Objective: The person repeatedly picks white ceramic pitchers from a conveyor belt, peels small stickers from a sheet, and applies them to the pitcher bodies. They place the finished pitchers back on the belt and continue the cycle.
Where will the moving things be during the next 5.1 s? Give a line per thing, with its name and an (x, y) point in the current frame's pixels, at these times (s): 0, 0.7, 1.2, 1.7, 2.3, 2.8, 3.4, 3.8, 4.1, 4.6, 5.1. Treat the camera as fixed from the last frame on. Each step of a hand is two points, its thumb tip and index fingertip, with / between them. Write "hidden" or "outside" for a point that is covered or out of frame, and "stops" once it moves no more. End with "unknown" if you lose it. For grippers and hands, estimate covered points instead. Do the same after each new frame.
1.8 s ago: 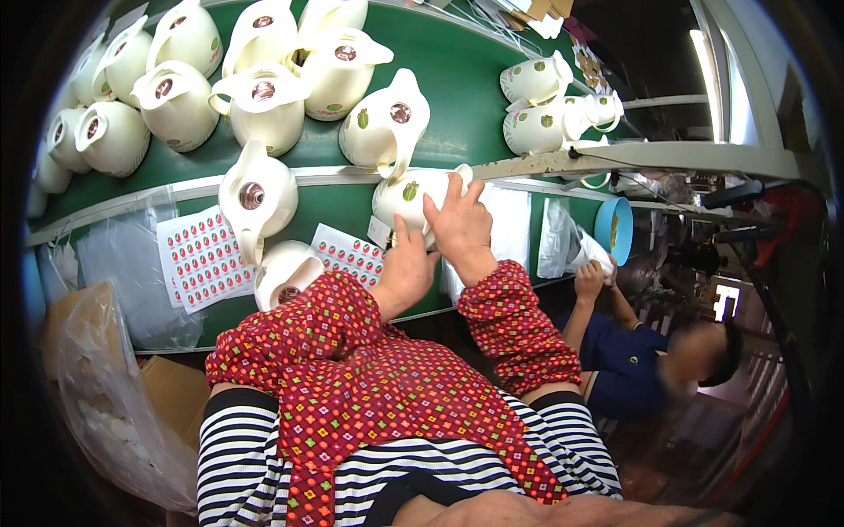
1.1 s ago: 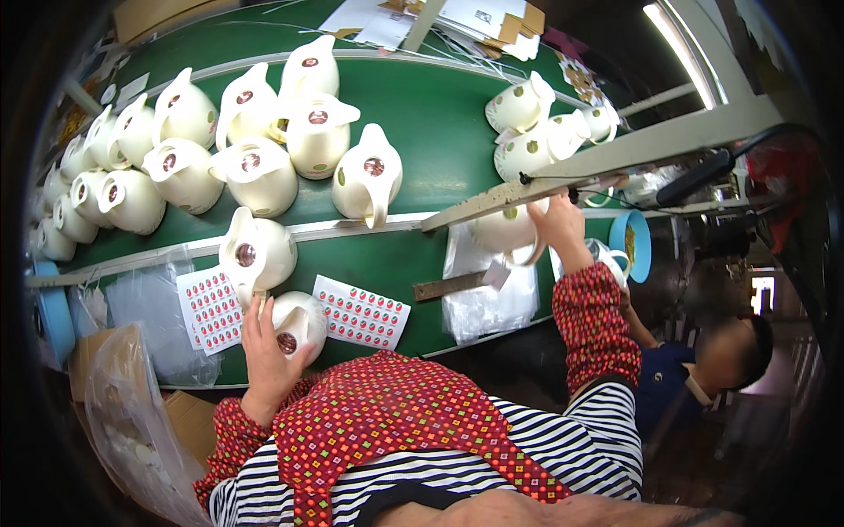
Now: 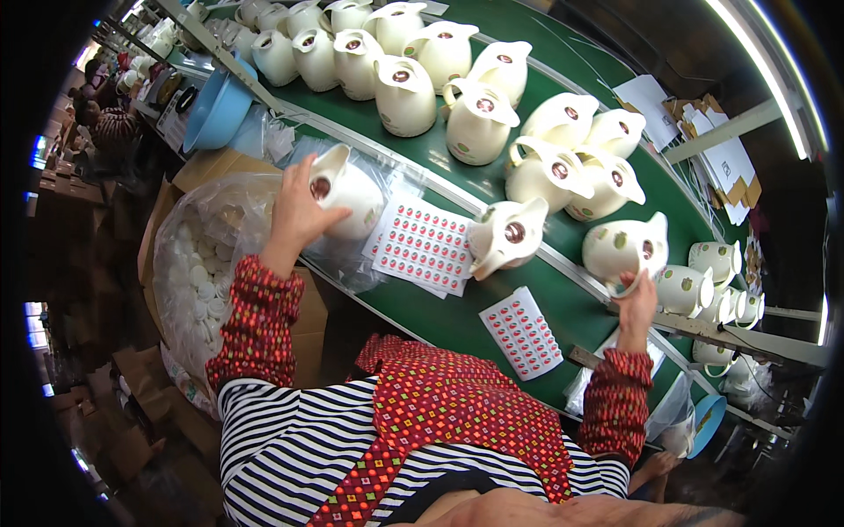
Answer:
white open-top pitcher: (344, 195) (307, 162) stops
white open-top pitcher: (624, 252) (378, 162) (377, 153) stops
white open-top pitcher: (508, 236) (508, 236) (508, 236) (486, 224) (423, 188) stops
white round lid: hidden hidden hidden hidden hidden hidden hidden (219, 249) (564, 192) (602, 169) (602, 169)
white round lid: hidden hidden hidden hidden hidden hidden hidden (252, 299) (548, 234) (620, 191) (631, 189)
white round lid: hidden hidden hidden hidden hidden hidden hidden (203, 284) (328, 247) (537, 158) (625, 140)
white round lid: hidden hidden hidden hidden hidden hidden hidden (219, 308) (316, 271) (516, 159) (609, 135)
left hand: (342, 214)/(312, 157) (329, 219)/(313, 191) (405, 267)/(402, 246) (483, 272)/(480, 250) (236, 277)/(236, 275) (257, 280)/(249, 266) (239, 287)/(229, 277) (198, 298)/(203, 275) (325, 278)/(325, 227) (530, 180)/(527, 136) (608, 154)/(621, 120)
right hand: (646, 270)/(635, 270) (390, 177)/(391, 187) (400, 236)/(415, 217) (492, 229)/(513, 213) (361, 225)/(371, 196) (257, 278)/(249, 261) (254, 292)/(243, 289) (254, 323)/(243, 289) (541, 248)/(547, 221) (608, 201)/(621, 181) (649, 144)/(643, 134)

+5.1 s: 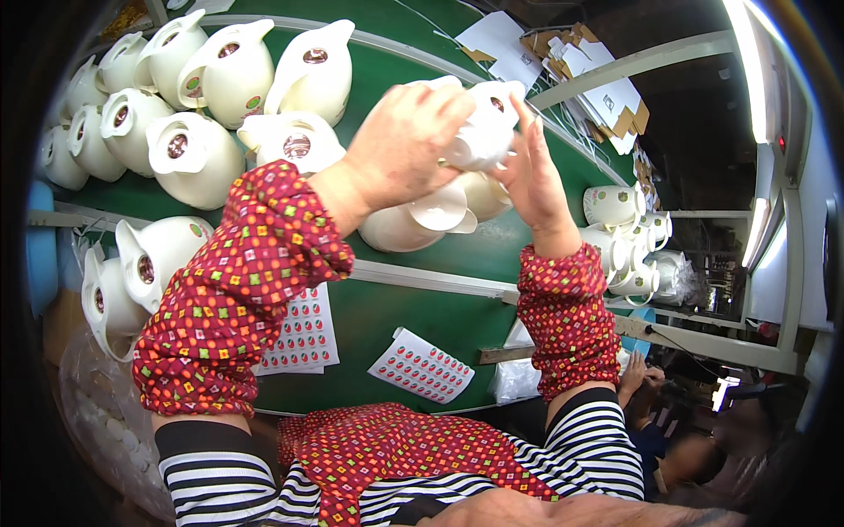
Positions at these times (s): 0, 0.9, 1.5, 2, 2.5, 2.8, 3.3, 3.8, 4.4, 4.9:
white round lid: (497, 195) (520, 175) (520, 175) (520, 175) (520, 175) (520, 175) (522, 179) stops
white round lid: (480, 140) (513, 103) (511, 101) (513, 102) (512, 104) (513, 106) (524, 107) stops
white round lid: (451, 132) (449, 95) (454, 107) stops
left hand: (454, 159)/(469, 106) (479, 129)/(481, 108) (510, 187)/(490, 147) (510, 192)/(489, 152) (514, 196)/(489, 156) (511, 188)/(492, 156) (500, 225)/(484, 170) (499, 227)/(484, 173) (498, 228)/(484, 173) (503, 208)/(485, 160)
right hand: (519, 126)/(505, 107) (521, 132)/(497, 81) (505, 110)/(509, 77) (515, 122)/(515, 80) (502, 112)/(510, 85) (503, 96)/(538, 93) (515, 206)/(516, 162) (517, 212)/(523, 151) (521, 207)/(526, 157) (501, 168)/(548, 173)

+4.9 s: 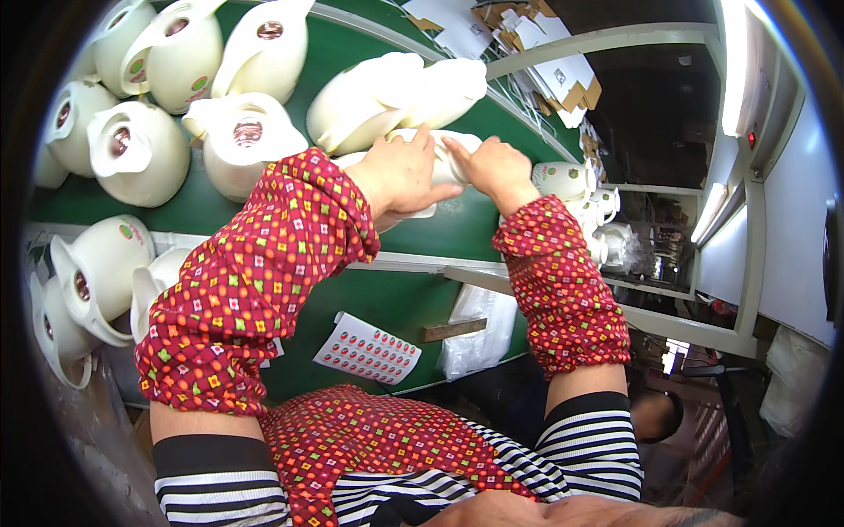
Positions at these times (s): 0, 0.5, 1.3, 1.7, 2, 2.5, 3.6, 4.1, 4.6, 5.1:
white round lid: hidden (389, 191) (390, 193) (396, 189) (392, 192) (400, 187) (420, 195) stops
left hand: (441, 185)/(423, 135) (364, 228)/(355, 154) (369, 222)/(359, 154) (371, 222)/(361, 154) (374, 223)/(364, 153) (373, 222)/(363, 153) (414, 177)/(387, 122) (418, 181)/(390, 126) (420, 185)/(394, 129) unknown
right hand: (440, 142)/(490, 147) (394, 216)/(389, 156) (411, 226)/(381, 162) (396, 209)/(405, 159) (416, 206)/(378, 191) (401, 216)/(404, 156) (409, 110)/(400, 63) (399, 102)/(417, 50) (435, 105)/(400, 102) (418, 111)/(407, 66)

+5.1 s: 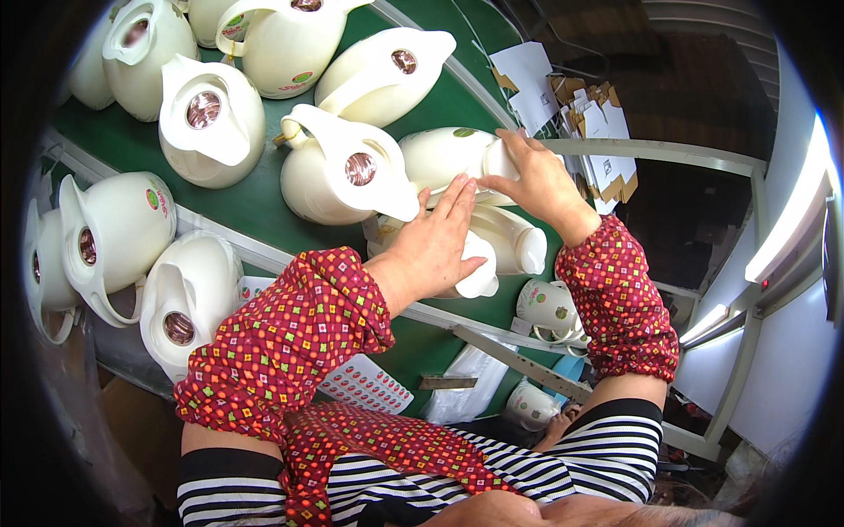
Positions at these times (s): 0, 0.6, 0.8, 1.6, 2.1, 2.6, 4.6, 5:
white round lid: (501, 162) (504, 165) (507, 167) (507, 173) hidden hidden (525, 206) (525, 206)
sheet of red stickers: (364, 385) (364, 385) (364, 385) (364, 385) (364, 385) (363, 393) (366, 383) (335, 373)
small red sticker: hidden hidden hidden hidden hidden hidden (434, 401) (450, 417)
small red sticker: hidden hidden hidden hidden hidden hidden (451, 369) (479, 388)
right hand: (494, 182)/(498, 134) (491, 185)/(507, 127) (498, 173)/(525, 137) (475, 160)/(524, 163) (484, 281)/(494, 276) (372, 380)/(376, 372) (426, 400)/(457, 383) (450, 415)/(483, 399)

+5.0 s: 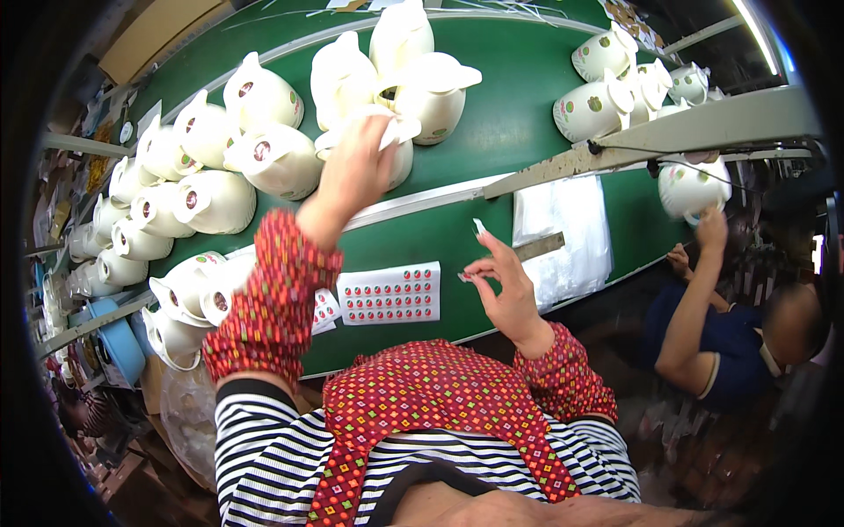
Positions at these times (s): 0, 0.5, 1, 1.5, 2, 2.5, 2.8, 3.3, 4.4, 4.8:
white pitcher with hang tag: (431, 96) (461, 89) (403, 218) (388, 312) (407, 318) (408, 316) (412, 313) (411, 311) (497, 57) (488, 84)
white round lid: (382, 125) (378, 114) (372, 100) (381, 125) stops
white round lid: (443, 72) (493, 54) hidden hidden hidden hidden hidden hidden (536, 36) (508, 65)
small red sticker: (464, 277) (502, 313) (499, 381) (411, 395) (398, 406) (391, 389) hidden hidden hidden hidden
small red sticker: (479, 227) (530, 262) (539, 312) (406, 308) (369, 333) (384, 300) (351, 319) (337, 335) (552, 297) (541, 285)
small red sticker: hidden hidden hidden hidden hidden (383, 345) (348, 367) (336, 384) (519, 332) (518, 322)
left hand: (393, 149)/(396, 120) (472, 68)/(453, 64) (295, 170)/(325, 168) (334, 259)/(358, 256) (382, 257)/(396, 266) (382, 251)/(399, 258) (384, 254)/(407, 262) (382, 254)/(400, 265) (508, 89)/(519, 99) (498, 106)/(497, 105)
right hand: (477, 277)/(482, 236) (512, 312)/(539, 269) (512, 374)/(571, 327) (428, 384)/(400, 345) (412, 395)/(364, 394) (410, 378)/(374, 368) (398, 387)/(347, 390) (398, 390)/(340, 405) (528, 330)/(540, 315) (526, 324)/(545, 292)

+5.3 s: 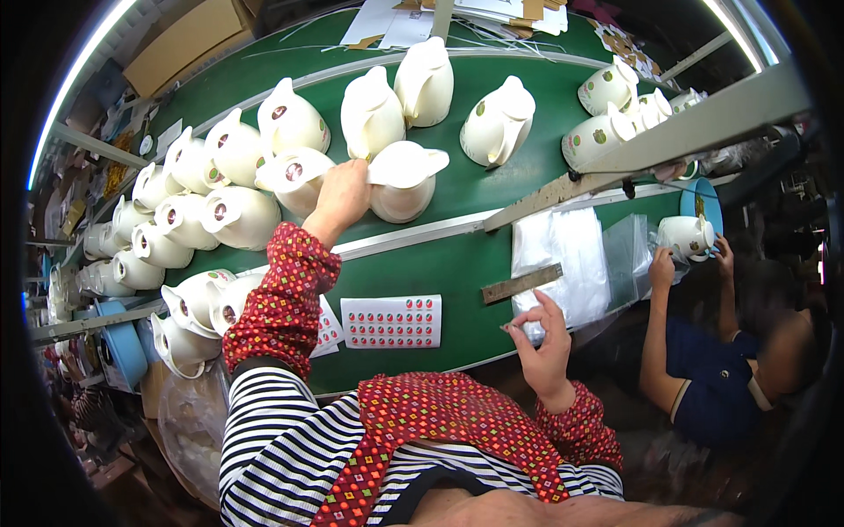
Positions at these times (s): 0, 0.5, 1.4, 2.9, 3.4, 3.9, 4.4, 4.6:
white pitcher with hang tag: (401, 183) (404, 267) (396, 343) (462, 150) stops
white pitcher with hang tag: (423, 83) (423, 83) (423, 83) (423, 83) (441, 75) (384, 149) (396, 338) (391, 341)
white round lid: (402, 163) (366, 200) hidden (471, 130) stops
white round lid: (429, 59) (429, 59) (429, 59) (429, 59) (456, 43) (334, 71) hidden hidden
small red sticker: (535, 291) (438, 315) hidden hidden hidden hidden hidden hidden
small red sticker: (508, 327) (433, 383) hidden (490, 322) (490, 325) (464, 316) (395, 402) (381, 404)
left hand: (370, 185)/(367, 171) (337, 238)/(351, 230) (372, 297)/(392, 292) (440, 122)/(422, 115) (444, 86)/(430, 85) (314, 108)/(332, 114) (377, 275)/(390, 279) (376, 276)/(390, 281)
right hand: (515, 328)/(534, 291) (447, 380)/(448, 317) (392, 404)/(351, 373) (490, 338)/(498, 322) (496, 337)/(501, 325) (473, 338)/(479, 319) (397, 401)/(402, 392) (386, 406)/(389, 395)

